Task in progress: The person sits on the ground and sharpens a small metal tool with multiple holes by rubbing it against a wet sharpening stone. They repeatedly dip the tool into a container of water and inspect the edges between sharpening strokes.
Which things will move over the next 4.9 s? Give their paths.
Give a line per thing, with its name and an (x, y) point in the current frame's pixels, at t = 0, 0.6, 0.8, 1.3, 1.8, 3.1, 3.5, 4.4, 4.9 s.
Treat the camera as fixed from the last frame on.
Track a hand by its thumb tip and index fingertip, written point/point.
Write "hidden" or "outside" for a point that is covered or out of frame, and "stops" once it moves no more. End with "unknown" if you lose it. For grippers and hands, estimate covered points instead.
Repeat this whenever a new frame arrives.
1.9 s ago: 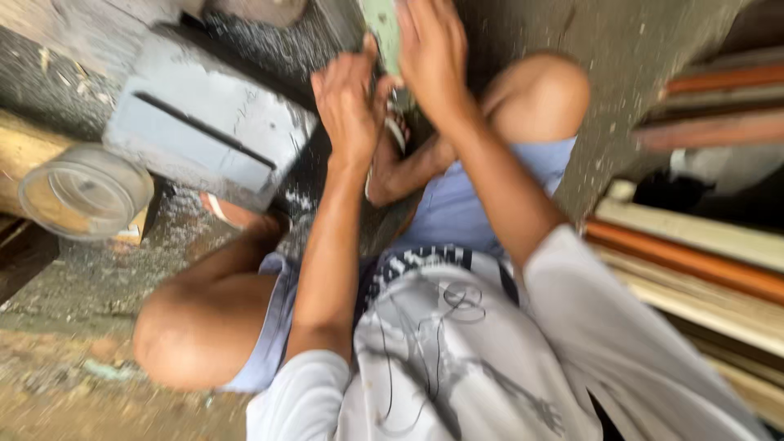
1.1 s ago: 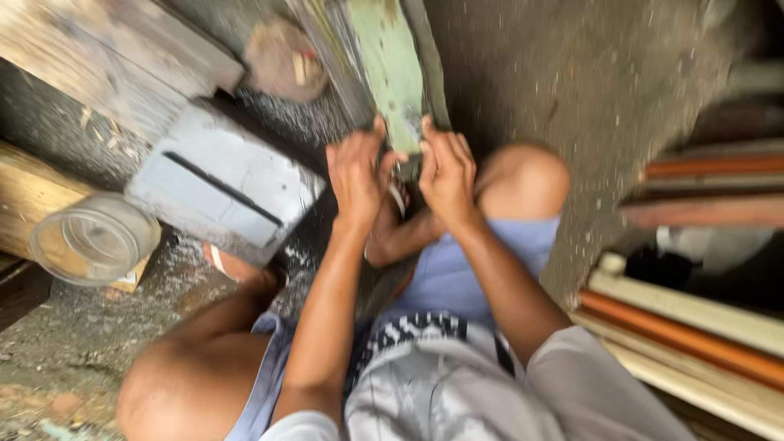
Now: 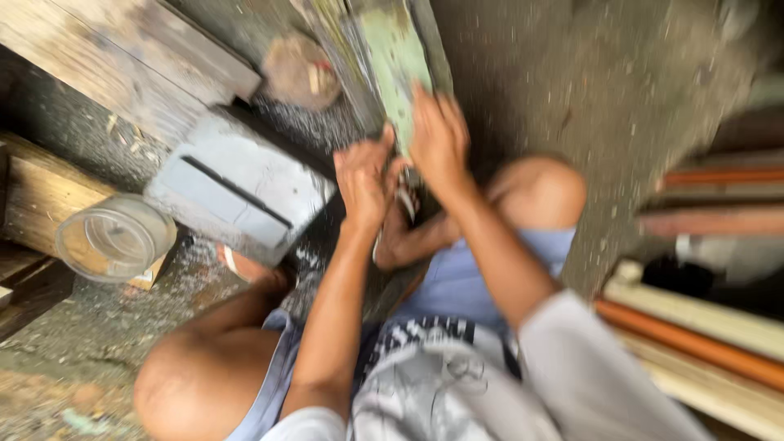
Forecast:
small slotted metal blade: hidden hidden hidden (411, 74) (415, 153) (355, 259) (357, 250) (365, 244) (367, 244)
left hand: (411, 140)/(387, 105) (407, 151)/(382, 115) (406, 156)/(388, 130) (406, 150)/(386, 114) (397, 157)/(378, 125) (346, 271)/(337, 267) (347, 265)/(340, 261) (354, 259)/(347, 256) (356, 254)/(350, 251)
right hand: (416, 94)/(414, 65) (421, 123)/(417, 97) (420, 92)/(419, 74) (422, 84)/(420, 61) (438, 162)/(407, 156) (379, 237)/(367, 244) (383, 230)/(374, 238) (392, 223)/(381, 233) (395, 227)/(385, 236)

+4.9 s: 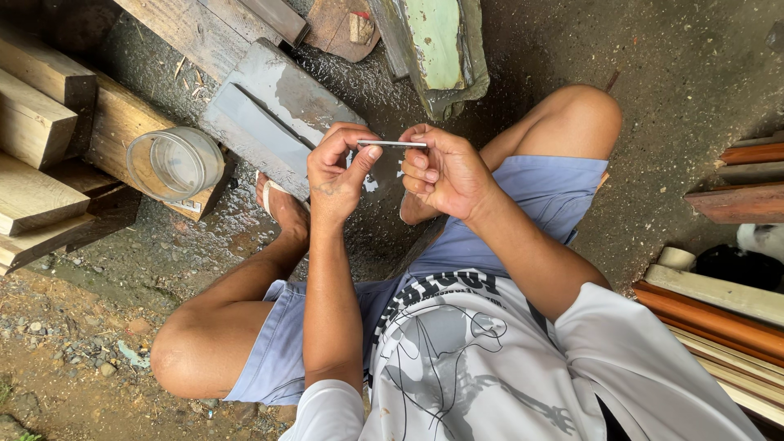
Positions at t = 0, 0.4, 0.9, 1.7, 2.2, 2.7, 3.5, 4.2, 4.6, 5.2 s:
small slotted metal blade: (392, 143) (397, 145) (405, 144) (415, 132) (441, 110) (476, 71) (468, 74) (460, 63) (461, 76) (466, 61)
left hand: (381, 148)/(375, 144) (386, 150)/(381, 141) (392, 148)/(388, 138) (405, 140)/(401, 132) (434, 129)/(429, 131) (434, 116)/(432, 120) (437, 100)/(430, 105) (438, 79)/(431, 82) stops
right hand: (421, 135)/(410, 141) (424, 133)/(415, 139) (430, 128)/(422, 135) (447, 115)/(433, 125) (460, 101)/(456, 102) (478, 55)/(480, 38) (464, 70)/(474, 44) (465, 59)/(464, 36) (470, 52)/(465, 24) (470, 55)/(462, 28)

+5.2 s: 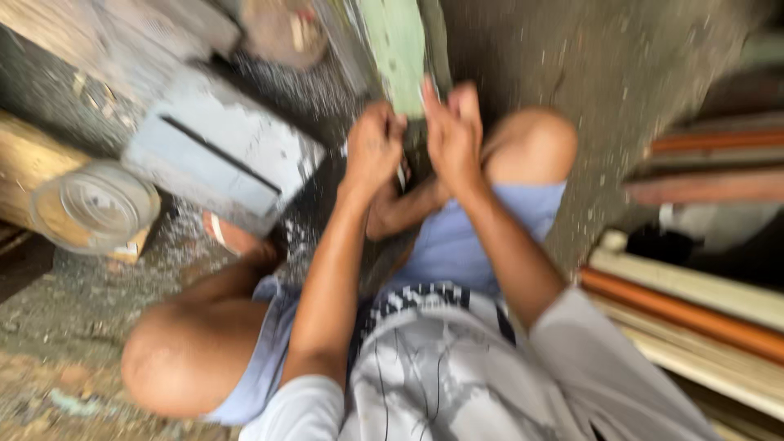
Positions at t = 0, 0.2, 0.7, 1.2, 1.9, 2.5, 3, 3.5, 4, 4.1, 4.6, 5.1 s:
small slotted metal blade: (425, 97) hidden hidden hidden hidden (422, 109) (432, 122) (424, 133) (305, 214) (294, 227) (266, 210) (216, 242)
left hand: (401, 113)/(390, 120) (403, 121)/(392, 128) (400, 113)/(391, 120) (406, 132)/(397, 139) (404, 120)/(395, 127) (401, 125)/(391, 131) (394, 123)/(386, 131) (334, 150)/(334, 154) (97, 244)/(108, 242) (100, 234)/(110, 231) (100, 206)/(110, 204) (157, 267)/(180, 242)
right hand: (428, 89)/(419, 63) (422, 79)/(413, 63) (430, 92)/(436, 88) (421, 88)/(416, 80) (425, 70)/(432, 76) (431, 105)/(423, 84) (431, 148)/(428, 97) (437, 141)/(421, 120) (304, 206)/(303, 205) (288, 216)/(290, 217) (268, 210)/(261, 204) (229, 226)/(226, 221)

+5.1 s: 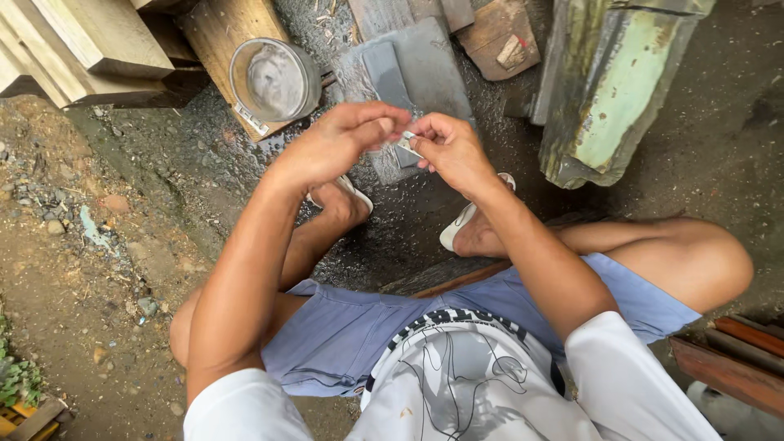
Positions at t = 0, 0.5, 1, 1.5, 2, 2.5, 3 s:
small slotted metal blade: (410, 143) (432, 178) (459, 186) (436, 184) (439, 179) (450, 176) (449, 186)
left hand: (388, 123)/(406, 120) (422, 192)/(409, 169) (417, 193)/(421, 187) (410, 195)/(403, 198) (437, 218)/(430, 218) (456, 211)/(453, 207) (439, 188)/(436, 170)
right hand: (413, 141)/(410, 137) (448, 179)/(444, 167) (479, 191)/(473, 183) (460, 182)/(455, 174) (451, 169)/(429, 150) (456, 155)/(452, 187) (445, 163)/(436, 187)

